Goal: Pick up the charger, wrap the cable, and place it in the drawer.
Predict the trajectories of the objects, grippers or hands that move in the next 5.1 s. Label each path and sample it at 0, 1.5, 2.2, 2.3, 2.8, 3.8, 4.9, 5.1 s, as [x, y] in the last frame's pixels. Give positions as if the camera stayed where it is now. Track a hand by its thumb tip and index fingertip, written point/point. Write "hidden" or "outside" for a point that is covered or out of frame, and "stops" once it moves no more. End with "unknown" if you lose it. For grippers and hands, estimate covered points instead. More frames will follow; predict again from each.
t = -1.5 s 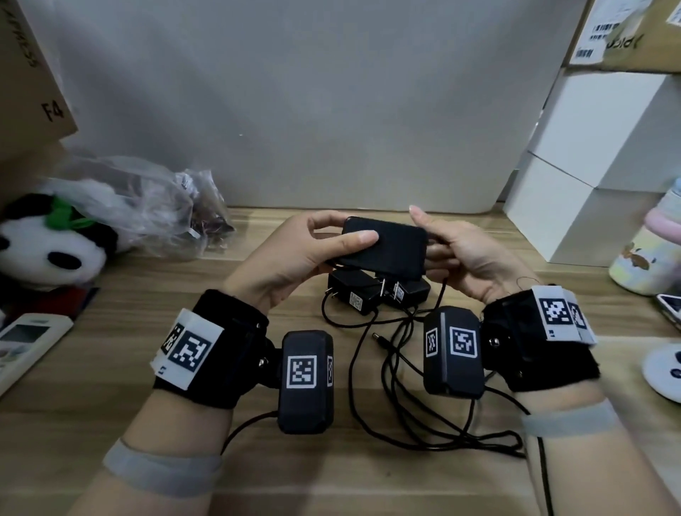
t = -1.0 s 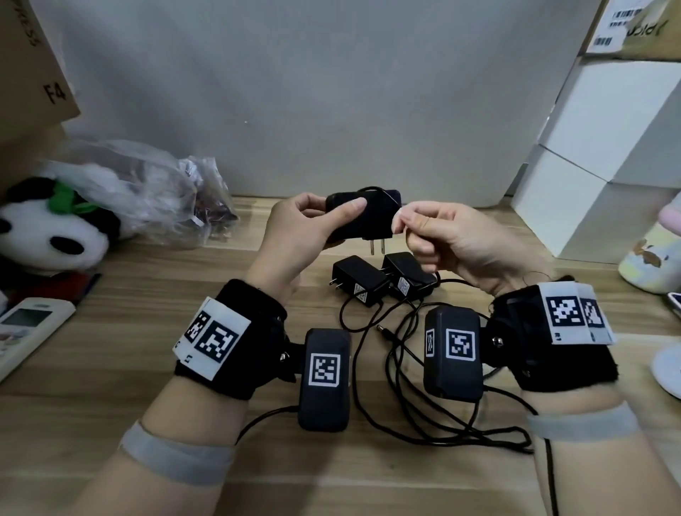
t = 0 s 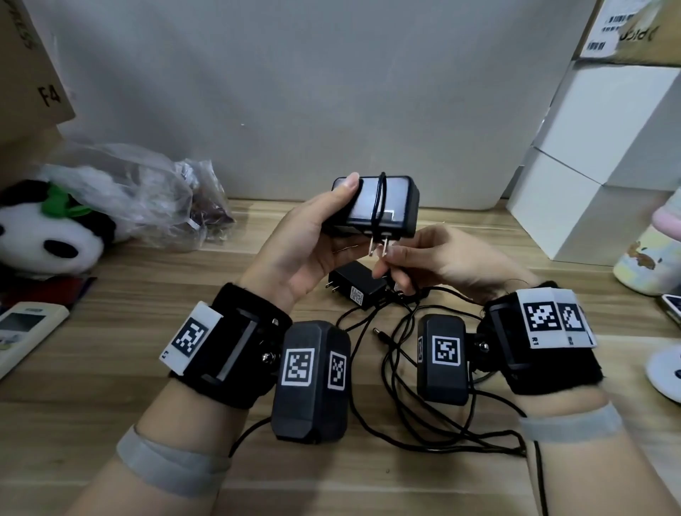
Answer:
black charger with cable: [376, 206] [356, 200] [357, 195] [359, 193] [380, 237] [338, 237] [356, 192] [379, 221]
left hand: [360, 180]/[373, 198] [345, 178]/[335, 185] [337, 171]/[345, 190] [342, 170]/[359, 185] [390, 206]/[391, 213] [362, 216]/[345, 212] [329, 162]/[349, 180] [366, 180]/[385, 204]
right hand: [378, 251]/[372, 275] [360, 243]/[367, 281] [370, 241]/[386, 278] [374, 238]/[388, 271] [394, 219]/[390, 248] [455, 155]/[480, 211] [371, 234]/[400, 267] [390, 219]/[415, 253]

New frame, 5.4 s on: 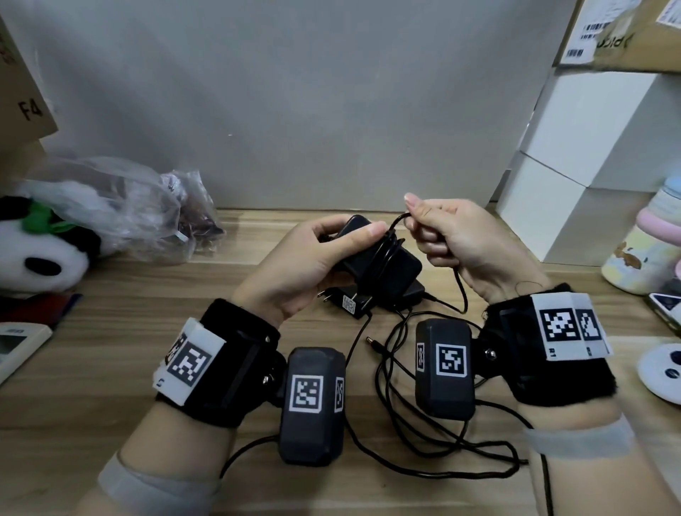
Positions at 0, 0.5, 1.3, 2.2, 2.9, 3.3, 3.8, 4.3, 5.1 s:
black charger with cable: [380, 259] [344, 228] [368, 241] [346, 233] [351, 226] [367, 235] [363, 217] [361, 219] [355, 223]
left hand: [384, 231]/[389, 233] [340, 189]/[336, 207] [360, 200]/[374, 225] [349, 196]/[355, 222] [332, 175]/[375, 206] [359, 205]/[370, 213] [351, 202]/[355, 204] [350, 209]/[348, 211] [345, 213]/[346, 205]
right hand: [402, 194]/[411, 229] [362, 237]/[361, 269] [379, 242]/[392, 271] [378, 234]/[357, 244] [371, 227]/[353, 229] [383, 196]/[390, 197] [396, 179]/[398, 184] [386, 202]/[389, 198] [374, 220]/[370, 218]

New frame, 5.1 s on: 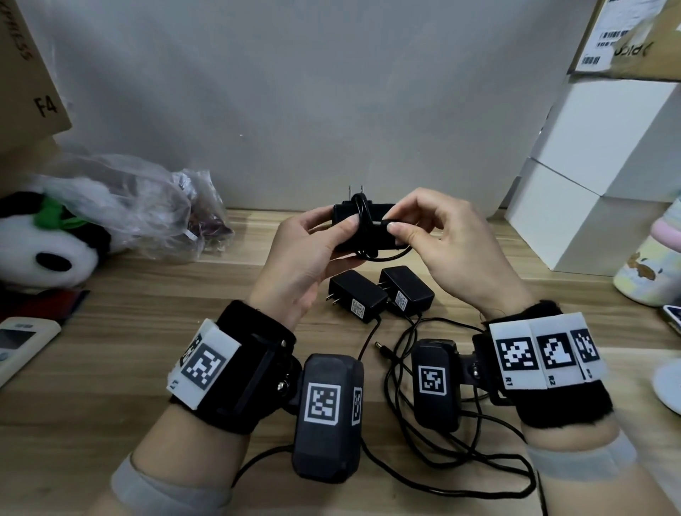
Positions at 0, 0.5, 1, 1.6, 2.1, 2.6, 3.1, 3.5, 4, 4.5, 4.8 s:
black charger with cable: [368, 227] [375, 226] [374, 234] [363, 228] [368, 234] [359, 237] [360, 254] [365, 238] [367, 254] [378, 252] [383, 253]
left hand: [359, 216]/[359, 208] [369, 228]/[372, 207] [372, 236]/[372, 217] [361, 243]/[363, 206] [377, 241]/[375, 215] [377, 249]/[363, 217] [390, 260]/[388, 241] [362, 248]/[375, 214] [380, 260]/[366, 235] [371, 249]/[367, 234] [372, 252]/[369, 235]
right hand: [388, 224]/[384, 222] [397, 219]/[389, 218] [391, 227]/[387, 227] [385, 225]/[378, 229] [379, 220]/[387, 223] [375, 236]/[378, 240] [374, 252]/[378, 256] [377, 233]/[379, 238] [365, 245]/[372, 239] [380, 216]/[382, 227] [388, 207]/[389, 218]

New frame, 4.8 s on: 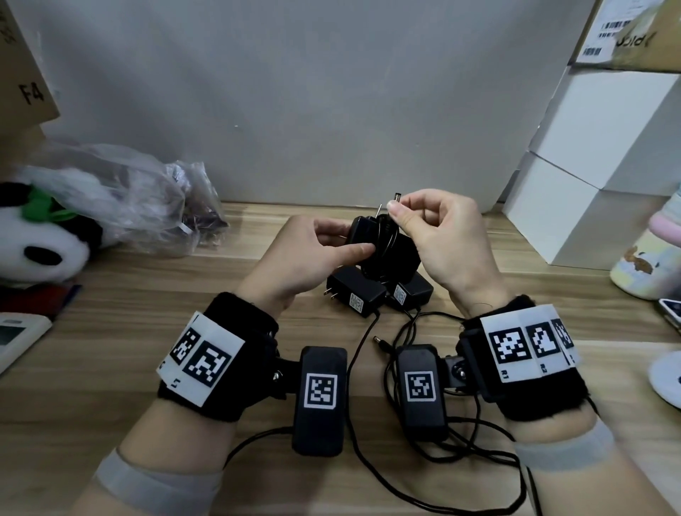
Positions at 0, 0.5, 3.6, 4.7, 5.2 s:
black charger with cable: [383, 247] [388, 266] hidden hidden hidden
left hand: [372, 245]/[369, 229] [373, 259]/[381, 238] outside [349, 317]/[349, 314] [344, 282]/[344, 284]
right hand: [388, 200]/[389, 211] [389, 202]/[387, 215] outside [449, 312]/[426, 320] [384, 291]/[371, 291]

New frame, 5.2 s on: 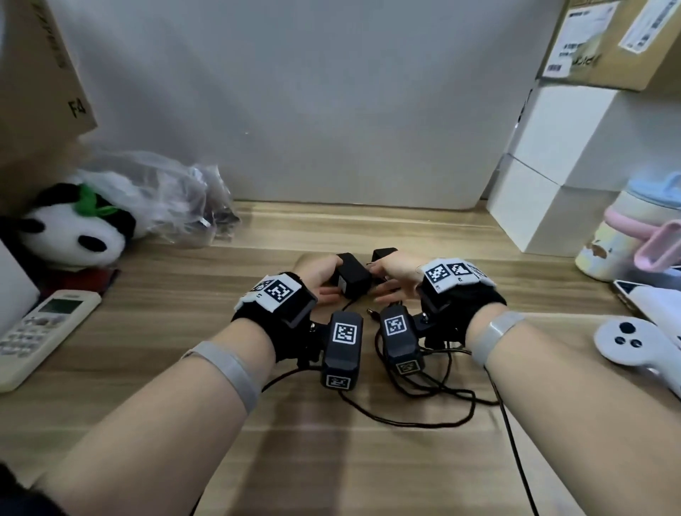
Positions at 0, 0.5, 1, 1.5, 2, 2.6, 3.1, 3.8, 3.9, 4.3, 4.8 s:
black charger with cable: [352, 276] [334, 211] [275, 130] [312, 218] [257, 264] [310, 252] [375, 199] [368, 242] [374, 256] [368, 262] [357, 251]
left hand: [342, 265]/[342, 268] [342, 211]/[339, 219] [284, 111]/[287, 138] [331, 200]/[315, 231] [280, 237]/[268, 259] [328, 259]/[312, 242] [386, 216]/[368, 206] [371, 242]/[373, 238] [384, 261]/[381, 252] [379, 259]/[368, 247] [367, 252]/[353, 235]
right hand: [375, 272]/[365, 274] [354, 297]/[341, 293] [435, 481]/[445, 465] [588, 148]/[571, 184] outside [569, 198]/[526, 158] [391, 283]/[373, 274] [398, 243]/[405, 252] [397, 249]/[408, 252] [405, 215]/[412, 230] [408, 204]/[413, 222]

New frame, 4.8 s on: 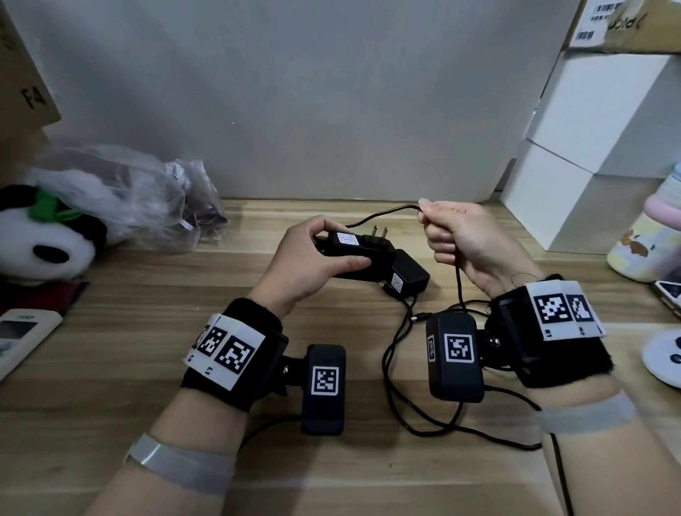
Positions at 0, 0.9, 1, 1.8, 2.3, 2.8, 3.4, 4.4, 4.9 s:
black charger with cable: [358, 256] [380, 227] [395, 245] [357, 232] [372, 213] [408, 274] [352, 219] [365, 236] [374, 215]
left hand: [370, 258]/[352, 237] [368, 213]/[376, 210] [385, 227]/[392, 211] [358, 223]/[345, 213] [353, 207]/[377, 207] [400, 263]/[407, 252] [342, 213]/[341, 214] [366, 223]/[355, 219] [357, 198]/[383, 202]
right hand: [417, 200]/[424, 222] [375, 265]/[392, 284] [395, 254]/[410, 273] [386, 238]/[395, 266] [384, 244]/[405, 272] [412, 211]/[436, 235] [379, 241]/[387, 273] [396, 223]/[405, 255] [394, 233]/[412, 260]

